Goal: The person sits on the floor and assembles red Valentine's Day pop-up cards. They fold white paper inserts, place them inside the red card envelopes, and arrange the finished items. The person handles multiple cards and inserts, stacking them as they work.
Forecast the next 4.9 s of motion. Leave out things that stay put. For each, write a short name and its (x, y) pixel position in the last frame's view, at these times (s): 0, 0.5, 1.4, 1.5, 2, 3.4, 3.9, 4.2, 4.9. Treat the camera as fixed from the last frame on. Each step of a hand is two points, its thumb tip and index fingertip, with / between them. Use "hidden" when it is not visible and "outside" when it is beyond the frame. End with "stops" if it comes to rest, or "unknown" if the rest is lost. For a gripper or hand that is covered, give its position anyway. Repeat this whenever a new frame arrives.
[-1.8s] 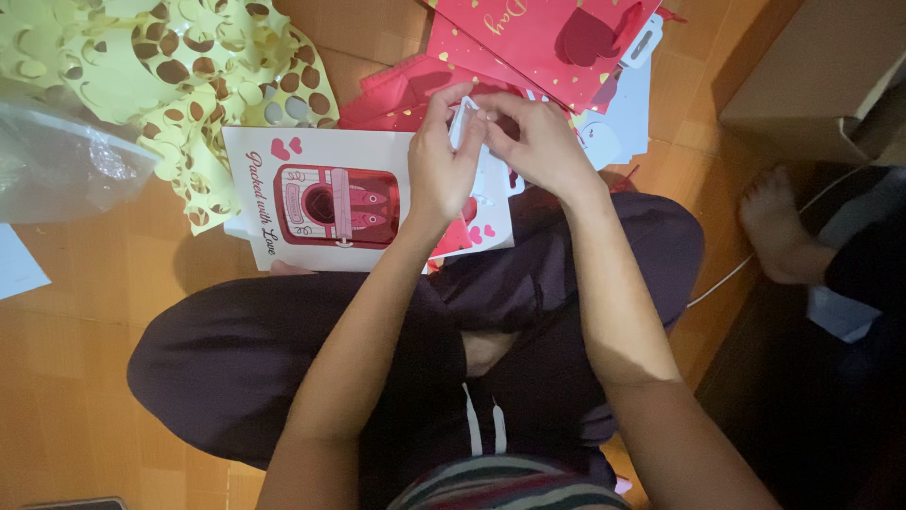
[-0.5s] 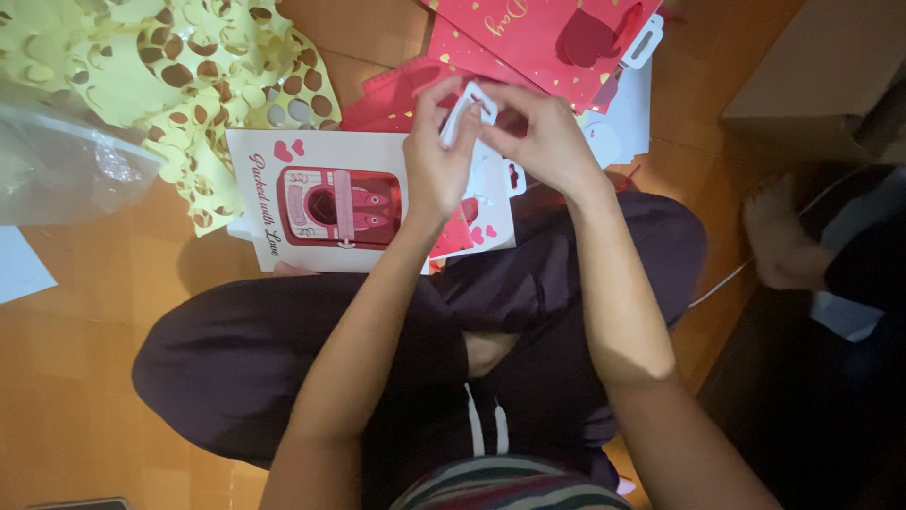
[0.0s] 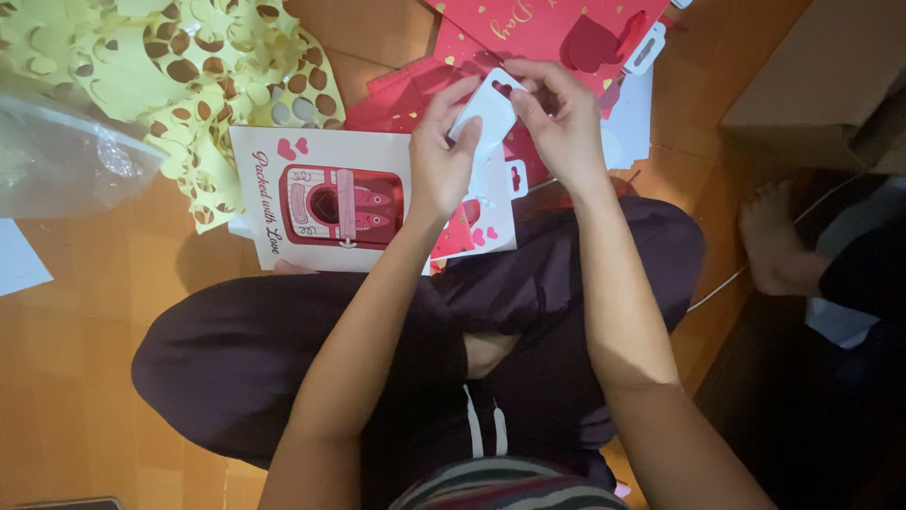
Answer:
white hang tab: (490, 106) (488, 106) (476, 100) (477, 101) (490, 121) (501, 109) (500, 121) (617, 62) (614, 65)
folded white backing paper: (484, 153) (487, 136) (493, 145) (500, 154) (481, 135) (456, 76) (455, 82) (399, 69) (368, 43)
left hand: (476, 122)/(474, 81) (508, 138)/(478, 75) (492, 117)/(465, 73) (492, 124)/(463, 76) (479, 125)/(481, 108) (455, 86)/(451, 76) (451, 95)/(453, 98) (389, 73)/(390, 84) (516, 148)/(532, 126)
right hand: (516, 97)/(509, 71) (514, 95)/(512, 56) (522, 97)/(503, 69) (521, 95)/(504, 70) (538, 70)/(510, 64) (498, 110)/(505, 111) (507, 120)/(510, 120) (641, 65)/(629, 64) (631, 48)/(611, 48)

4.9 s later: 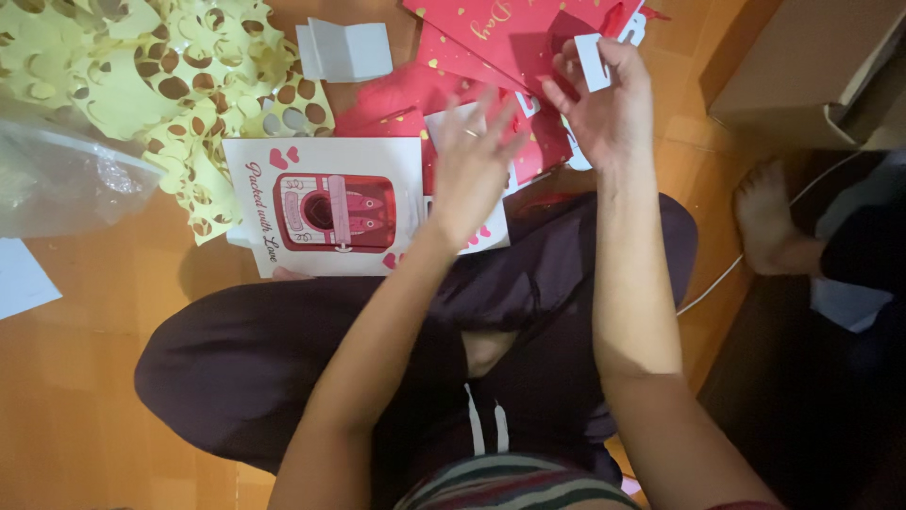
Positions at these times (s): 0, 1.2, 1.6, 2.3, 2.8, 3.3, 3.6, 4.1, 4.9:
white hang tab: (592, 62) (544, 76) (672, 52) (691, 60) (609, 34) (552, 58) (554, 57) (547, 53) (511, 104)
red Valentine's Day gift bag: (521, 142) (506, 139) (534, 159) (434, 298) (393, 200) (391, 164) (380, 163) (386, 145) (374, 158)
left hand: (502, 149)/(516, 127) (498, 148)/(481, 88) (525, 184)/(532, 130) (443, 174)/(442, 161) (523, 220)/(462, 133) (499, 178)/(461, 113) (499, 186)/(447, 118) (481, 195)/(458, 120) (447, 162)/(426, 131)
right hand: (607, 45)/(588, 46) (566, 55)/(554, 59) (684, 31)/(663, 33) (707, 39)/(690, 41) (643, 26)/(624, 25) (583, 47)/(567, 55) (582, 49)/(567, 56) (576, 48)/(564, 58) (527, 99)/(532, 107)

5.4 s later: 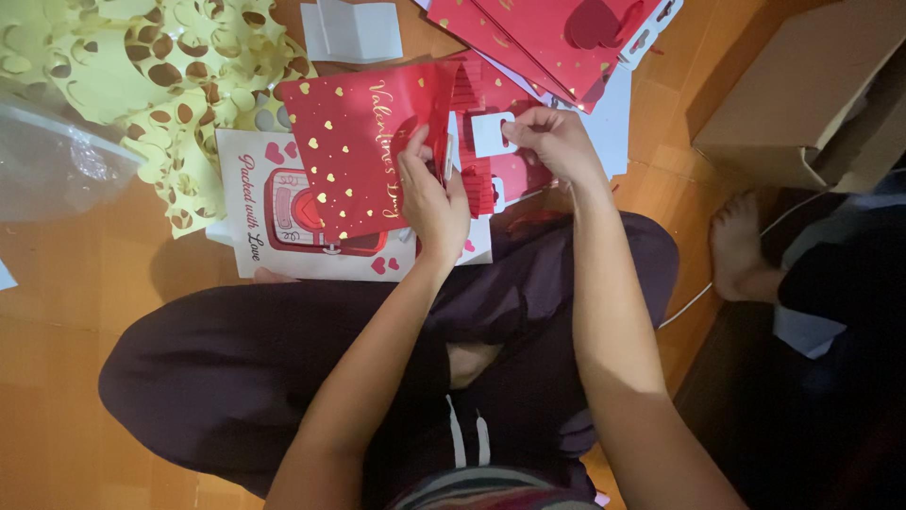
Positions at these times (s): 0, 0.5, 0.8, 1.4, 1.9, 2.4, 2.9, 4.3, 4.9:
white hang tab: (493, 135) (491, 140) (500, 131) (508, 120) (525, 125) (524, 113) (498, 139) (490, 148) (490, 148)
left hand: (454, 175)/(423, 131) (461, 178)/(426, 130) (467, 167)/(432, 128) (479, 146)/(439, 134) (452, 140)/(439, 159) (453, 145)/(446, 162) (454, 146)/(448, 153) stops
right hand: (506, 127)/(510, 135) (503, 133)/(508, 142) (512, 125)/(516, 133) (523, 109)/(511, 113) (531, 111)/(520, 114) (542, 103)/(534, 108) (510, 135)/(515, 137) (501, 144)/(507, 147) (501, 144)/(505, 147)

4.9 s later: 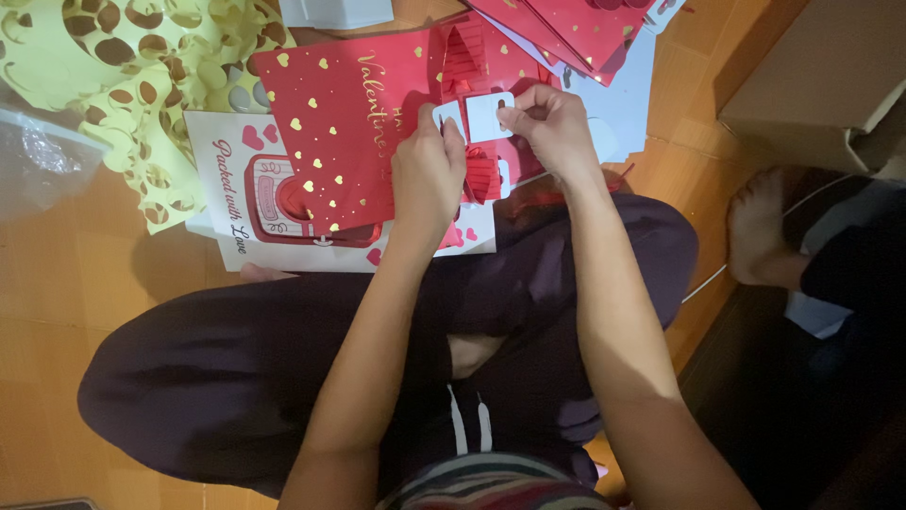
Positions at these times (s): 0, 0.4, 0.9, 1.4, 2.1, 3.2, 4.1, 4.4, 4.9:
white hang tab: (490, 116) (490, 118) (490, 118) (489, 118) (490, 118) (476, 103) (449, 190) (436, 198) (629, 41)
red Valentine's Day gift bag: (362, 127) (364, 129) (363, 130) (361, 129) (361, 130) (366, 113) (331, 163) (349, 151) outside
left hand: (452, 122)/(440, 116) (451, 122)/(442, 119) (452, 123)/(440, 115) (452, 123)/(440, 115) (452, 122)/(442, 117) (447, 112)/(432, 102) (388, 238)/(392, 206) (388, 224)/(390, 194) (462, 179)/(456, 137)
right hand: (501, 112)/(507, 114) (502, 113)/(508, 116) (501, 113)/(507, 116) (502, 113)/(506, 117) (502, 113)/(506, 117) (465, 120)/(505, 87) (441, 209)/(445, 184) (430, 227)/(443, 189) (604, 68)/(623, 35)

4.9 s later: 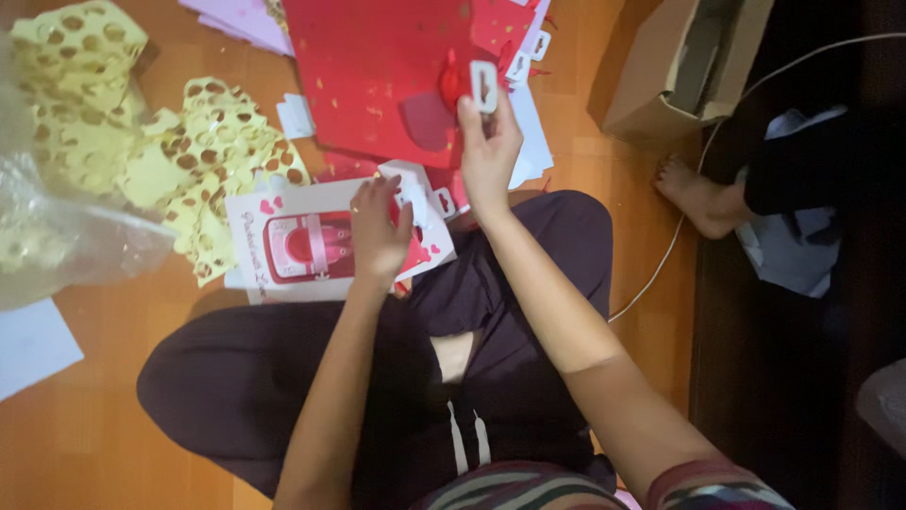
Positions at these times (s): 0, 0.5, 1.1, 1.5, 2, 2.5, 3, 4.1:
white hang tab: (484, 86) (496, 63) stops
red Valentine's Day gift bag: (382, 74) (441, 41) stops
open cardboard box: (687, 68) (687, 68) (632, 111) (621, 113) (597, 125) (607, 128) (612, 125) (664, 118)
left hand: (409, 206)/(396, 177) (414, 220)/(401, 195) (408, 217)/(397, 193) (407, 217)/(397, 191) (456, 195)/(446, 166) (525, 158)/(521, 104) (528, 149)/(527, 102) (411, 215)/(406, 191)
right hand: (465, 103)/(473, 83) (584, 43)/outside (598, 197)/(621, 194) (600, 132)/(605, 139) (564, 188)/(577, 177) (566, 190)/(579, 179) (565, 192)/(581, 166) outside

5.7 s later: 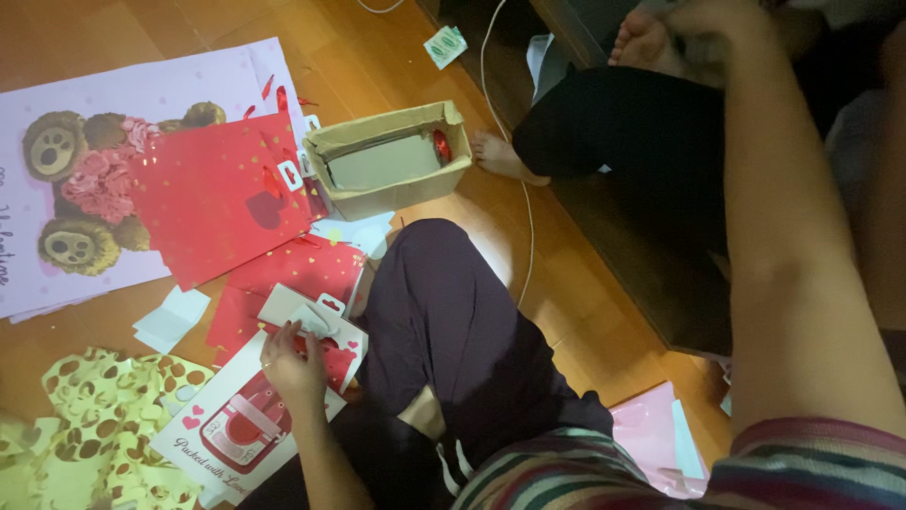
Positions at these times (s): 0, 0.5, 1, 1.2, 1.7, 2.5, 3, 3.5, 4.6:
strip of white hang tabs: hidden hidden hidden hidden (321, 222) (159, 326) (194, 324) (288, 339) (361, 361)
left hand: (311, 335)/(297, 325) (313, 334)/(297, 325) (313, 332)/(299, 322) (318, 332)/(302, 321) (259, 315)/(264, 294) (184, 347)/(186, 331) (184, 353)/(199, 330) (240, 331)/(279, 317) (322, 316)/(307, 305)

